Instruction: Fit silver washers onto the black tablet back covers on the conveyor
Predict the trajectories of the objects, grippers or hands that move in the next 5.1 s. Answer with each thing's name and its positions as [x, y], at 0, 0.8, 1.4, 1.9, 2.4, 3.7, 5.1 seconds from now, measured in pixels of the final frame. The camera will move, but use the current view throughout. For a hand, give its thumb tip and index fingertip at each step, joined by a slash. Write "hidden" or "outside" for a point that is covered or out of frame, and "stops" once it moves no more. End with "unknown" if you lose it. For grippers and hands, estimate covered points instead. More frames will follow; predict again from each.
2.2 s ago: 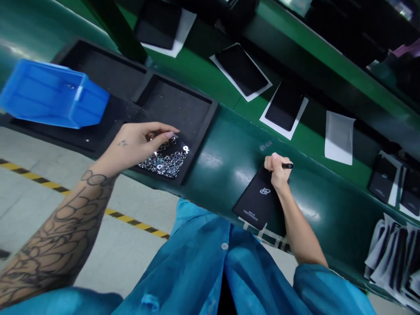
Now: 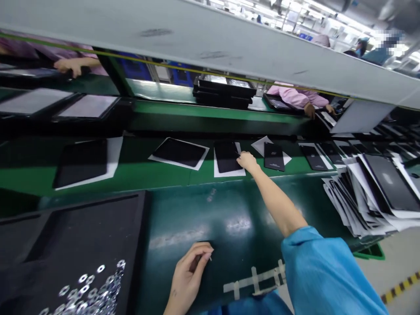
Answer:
black pressing tool with cream tip: hidden [225, 241] [239, 204] [238, 205] [248, 202] [217, 209] [271, 234]
black tablet back cover: hidden [234, 235] [240, 240] [240, 241] [235, 245] stops
silver washer: [211, 257] [204, 231] [215, 216] [216, 216] hidden hidden [216, 215]
silver washer: hidden hidden hidden hidden hidden [99, 269] [228, 285]
left hand: [209, 253]/[211, 256] [204, 230]/[203, 233] [213, 214]/[212, 216] [215, 214]/[211, 214] [219, 212]/[212, 203] [96, 271]/[99, 267] [225, 286]/[229, 283]

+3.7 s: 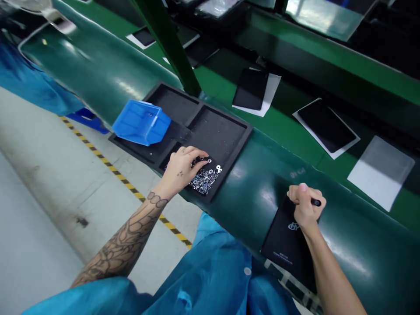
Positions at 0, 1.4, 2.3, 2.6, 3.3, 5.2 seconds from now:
black pressing tool with cream tip: [308, 199] [343, 278] outside hidden hidden [357, 214]
black tablet back cover: [292, 241] [292, 241] outside outside stops
black tablet back cover: [326, 125] [326, 125] [326, 125] [335, 139] [371, 159] [292, 230]
silver washer: [209, 161] [277, 277] [247, 213] [251, 213] [255, 214] hidden
left hand: [208, 161]/[209, 159] [268, 257]/[271, 257] [240, 206]/[240, 205] [242, 206]/[245, 206] [246, 209]/[244, 203] unknown
right hand: [303, 188]/[304, 208] [331, 259]/[325, 251] [401, 198]/[407, 198] [370, 147]/[375, 141] [407, 179]/[412, 170] [363, 202]/[345, 220]

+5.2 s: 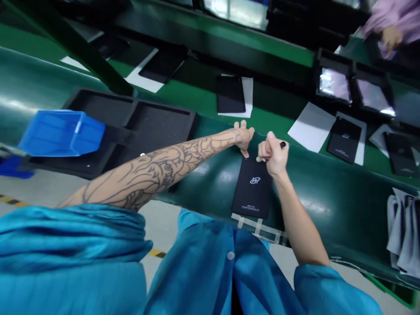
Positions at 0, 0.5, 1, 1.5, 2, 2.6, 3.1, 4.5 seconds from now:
black pressing tool with cream tip: [277, 148] [253, 145] [250, 146] [247, 148] [289, 148] [292, 204] hidden [300, 175]
black tablet back cover: [253, 188] [253, 188] [253, 188] [253, 188] [253, 188] [265, 181] hidden [353, 137]
black tablet back cover: [231, 94] [231, 94] [231, 94] [231, 94] [231, 94] [231, 94] [231, 94] [271, 185]
silver washer: hidden hidden hidden hidden [240, 151] [253, 154] hidden hidden
silver washer: hidden hidden hidden hidden [153, 148] [243, 185] [208, 177] [248, 164]
right hand: [273, 134]/[276, 159] [244, 131]/[253, 153] [240, 135]/[252, 155] [239, 136]/[252, 156] [286, 132]/[284, 151] [283, 187]/[284, 181] unknown

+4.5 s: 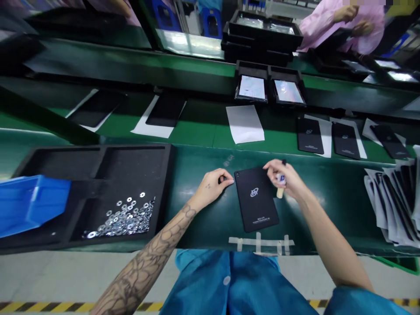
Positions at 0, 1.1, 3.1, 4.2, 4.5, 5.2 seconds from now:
black pressing tool with cream tip: [282, 179] [256, 165] [286, 211] [217, 113] [221, 129] [242, 203]
black tablet back cover: [256, 199] [254, 201] [255, 199] [286, 130] stops
black tablet back cover: [166, 109] [166, 109] [166, 109] [194, 109] [222, 120] [255, 177]
left hand: [232, 180]/[231, 182] [239, 170]/[234, 163] [246, 209]/[251, 214] [207, 208]/[214, 207] [208, 208]/[214, 207] [216, 186]/[214, 186]
right hand: [270, 167]/[266, 171] [252, 148]/[258, 168] [269, 200]/[271, 197] [212, 120]/[219, 122] [238, 127]/[243, 126] [244, 204]/[247, 200]

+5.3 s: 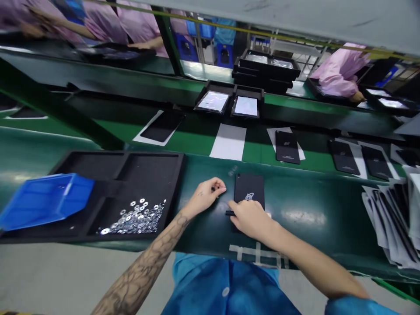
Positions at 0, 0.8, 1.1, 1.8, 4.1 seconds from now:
black pressing tool with cream tip: [232, 213] [270, 187] [249, 166] [238, 165] outside
black tablet back cover: [249, 196] [268, 149] stops
left hand: [226, 188]/[223, 190] [242, 177]/[233, 168] [239, 176]/[233, 165] [153, 211]/[150, 217] [227, 202]/[226, 200]
right hand: [234, 214]/[233, 211] [271, 164]/[271, 175] [245, 153]/[251, 169] [228, 159]/[238, 174] outside

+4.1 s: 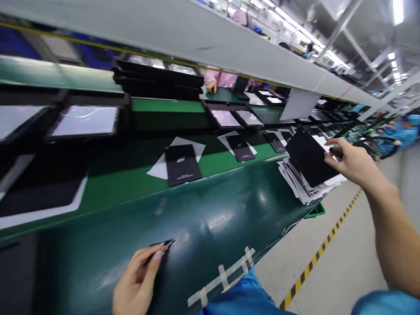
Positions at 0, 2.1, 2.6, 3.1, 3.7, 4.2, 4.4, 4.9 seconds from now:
black pressing tool with cream tip: [336, 152] hidden hidden [234, 143] [174, 155] [217, 156] [222, 155] [198, 194]
black tablet back cover: [182, 164] [182, 164] [182, 164] [182, 164] [182, 164] [225, 155] [227, 152] [229, 154]
black tablet back cover: [312, 157] [200, 240] stops
white protective sheet: hidden hidden hidden [227, 141] [169, 168] [178, 167] stops
silver washer: [168, 245] [170, 221] [172, 221] [170, 224] stops
left hand: [162, 255]/[163, 249] [174, 218]/[171, 219] [175, 219]/[172, 218] [174, 221]/[172, 222] [172, 224]/[168, 225] [171, 225]/[165, 220] [175, 224]/[173, 212] [169, 220]/[159, 217]

